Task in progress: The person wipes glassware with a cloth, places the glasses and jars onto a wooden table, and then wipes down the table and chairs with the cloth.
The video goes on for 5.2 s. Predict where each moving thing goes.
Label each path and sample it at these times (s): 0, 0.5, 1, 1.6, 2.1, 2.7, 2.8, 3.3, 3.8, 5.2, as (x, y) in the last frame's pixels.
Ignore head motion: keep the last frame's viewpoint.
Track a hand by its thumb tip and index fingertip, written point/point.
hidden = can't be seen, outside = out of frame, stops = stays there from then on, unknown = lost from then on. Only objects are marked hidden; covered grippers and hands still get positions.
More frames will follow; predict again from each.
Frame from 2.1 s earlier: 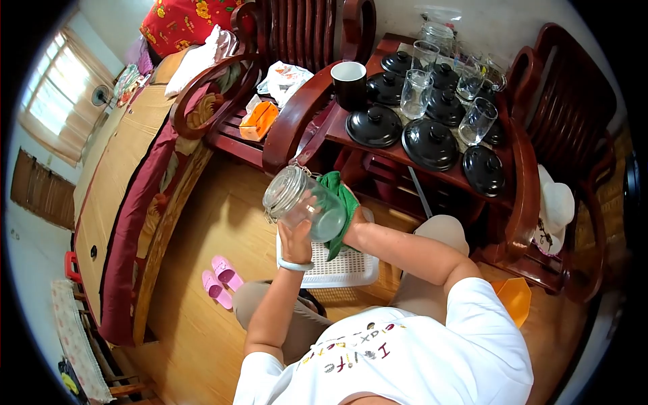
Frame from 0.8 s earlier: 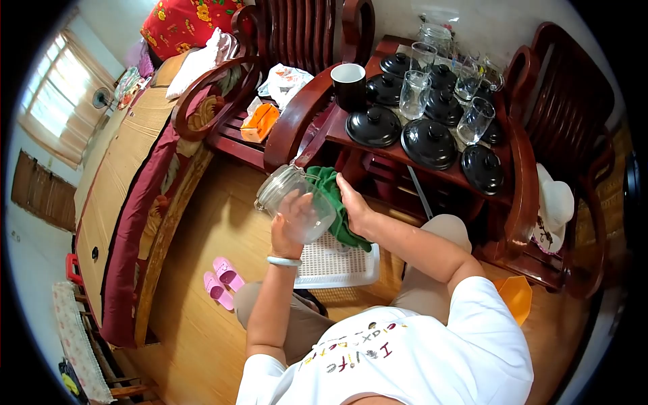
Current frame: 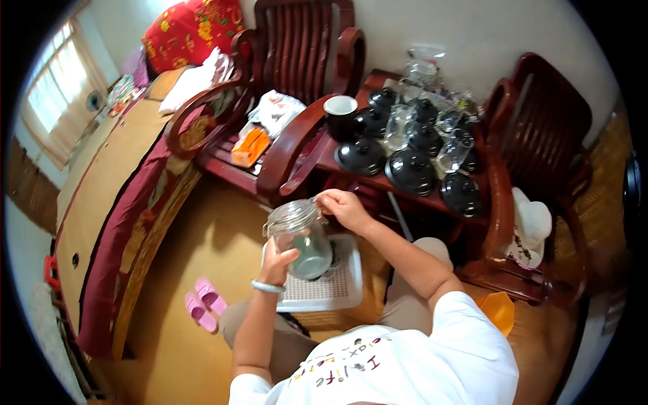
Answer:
glass jar with clip-top lid: (301, 239) (311, 259) (317, 226) (362, 41) (371, 60) (376, 69) (377, 70) stops
left hand: (296, 250)/(299, 224) (307, 273)/(309, 236) (290, 231)/(309, 232) (299, 232)/(305, 231) (294, 230)/(301, 229) (287, 220)/(294, 217) (286, 219)/(292, 217) (284, 218)/(290, 216) (279, 226)/(286, 223) (282, 250)/(298, 240)
right hand: (320, 200)/(314, 201) (322, 265)/(287, 225) (331, 234)/(299, 189) (368, 46)/(367, 12) (372, 64)/(367, 39) (373, 70)/(376, 48) (374, 70)/(377, 49) (379, 69)/(380, 49) (381, 48)/(381, 37) (315, 278)/(316, 267)

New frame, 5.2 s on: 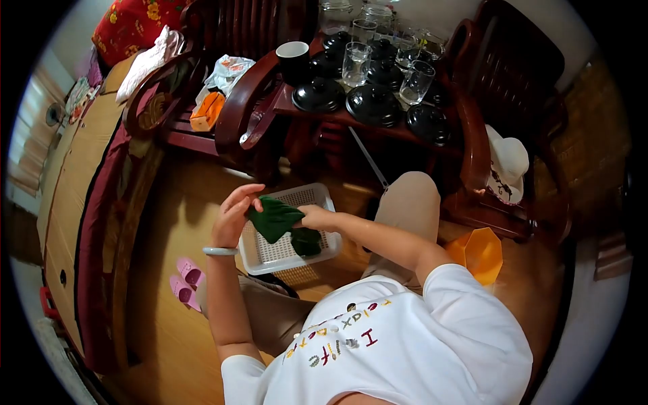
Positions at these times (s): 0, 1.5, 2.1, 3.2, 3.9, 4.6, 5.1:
green cleaning cloth: (280, 222) (284, 213) (301, 212) (286, 169) (281, 126) (263, 132) (264, 133)
left hand: (245, 198)/(262, 186) (257, 195)/(257, 206) (284, 219)/(279, 203) (231, 186)/(239, 183) (241, 182)/(246, 181) (237, 188)/(242, 186) (235, 187)/(241, 186)
right hand: (289, 229)/(289, 219) (306, 192)/(299, 198) (284, 192)/(278, 199) (256, 160)/(246, 131) (245, 98)/(233, 87) (232, 125)/(217, 120) (236, 133)/(219, 130)

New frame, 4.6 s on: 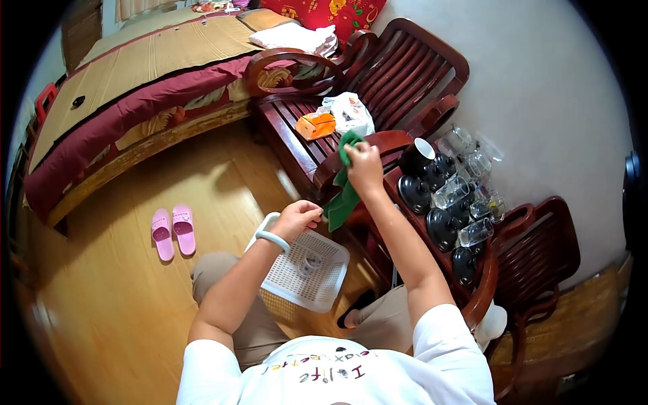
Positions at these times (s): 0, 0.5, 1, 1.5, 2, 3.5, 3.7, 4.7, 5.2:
green cleaning cloth: (345, 180) (345, 182) (348, 177) (359, 175) (369, 159) (488, 305) (485, 300) (488, 253) (488, 280)
left hand: (320, 210)/(322, 211) (320, 208)/(321, 211) (324, 211)/(324, 213) (325, 215)/(323, 218) (337, 217)/(336, 218) (336, 214)/(336, 211) (340, 216)/(338, 215) (349, 230)/(350, 231) (356, 228)/(355, 229)
right hand: (352, 162)/(346, 148) (351, 171)/(342, 157) (352, 170)/(345, 155) (377, 141)/(378, 132) (365, 142)/(380, 134) (493, 293)/(505, 286) (478, 299)/(491, 291) (490, 243)/(492, 244) (491, 270)/(495, 269)

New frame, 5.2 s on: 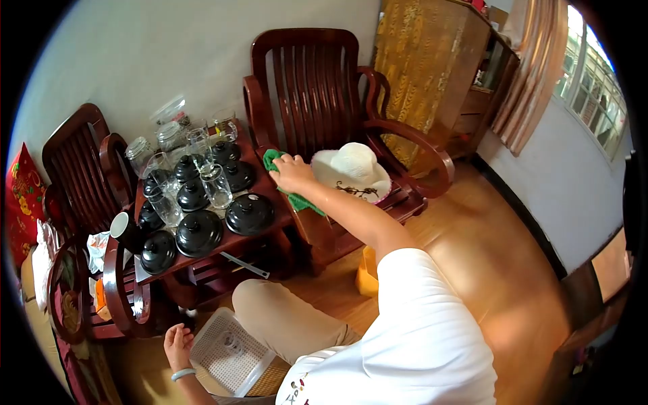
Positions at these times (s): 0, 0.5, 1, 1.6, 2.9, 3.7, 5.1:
green cleaning cloth: (283, 177) (305, 209) (312, 220) (275, 166) (294, 191) hidden hidden
left hand: (178, 327)/(180, 326) (174, 330)/(177, 327) (176, 334)/(179, 332) (181, 332)/(184, 330) (183, 336)/(185, 334) (183, 337)/(185, 336) (206, 314)/(207, 312)
right hand: (272, 173)/(276, 162) (306, 232)/(309, 211) (310, 245)/(314, 222) (273, 180)/(280, 165) (293, 211)/(300, 192) (312, 208)/(314, 196) (320, 230)/(318, 225)

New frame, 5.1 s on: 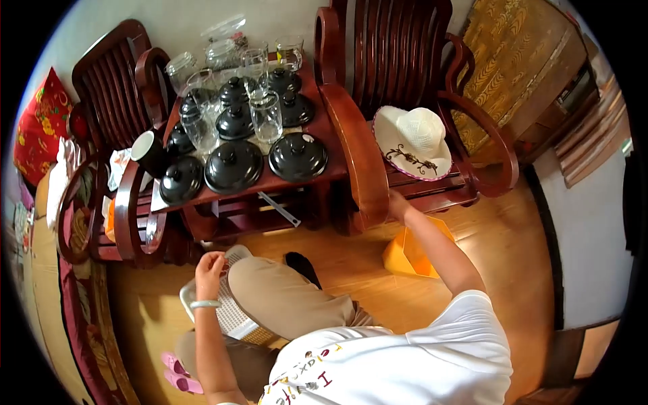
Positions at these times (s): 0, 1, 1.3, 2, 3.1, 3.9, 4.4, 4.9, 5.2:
green cleaning cloth: hidden hidden hidden hidden (390, 184) (391, 183) (386, 202) (381, 220) (372, 240)
left hand: (221, 256)/(223, 255) (271, 258)/(270, 250) (278, 253)/(277, 246) (282, 258)/(282, 252) (261, 280)/(261, 275) (258, 279)/(258, 274) (260, 276)/(261, 271) (231, 303)/(221, 290) unknown
right hand: (371, 193)/(368, 187) (348, 121)/(352, 114) (329, 111)/(333, 104) (358, 186)/(349, 178) (408, 182)/(417, 174) (395, 208)/(398, 186) (367, 200)/(364, 186) (377, 197)/(374, 188) (371, 235)/(369, 228)

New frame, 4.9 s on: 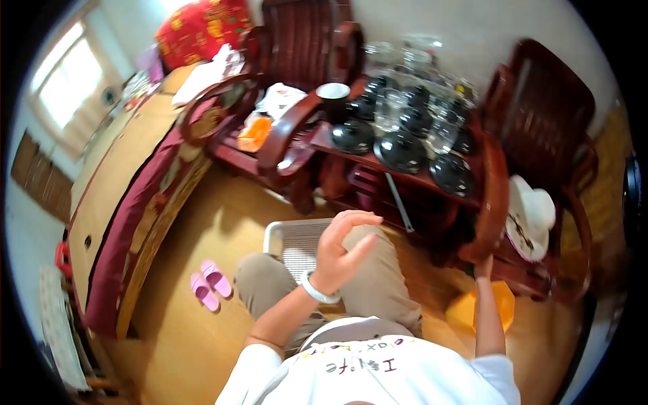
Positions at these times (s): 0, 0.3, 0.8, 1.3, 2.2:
green cleaning cloth: (470, 269) (457, 279) (419, 256) (392, 200) (349, 217)
left hand: (372, 238)/(374, 223) outside outside unknown
right hand: (480, 247)/(480, 239) (462, 272)/(463, 266) (424, 249)/(420, 242) (401, 201)/(393, 189) (349, 206)/(339, 207)

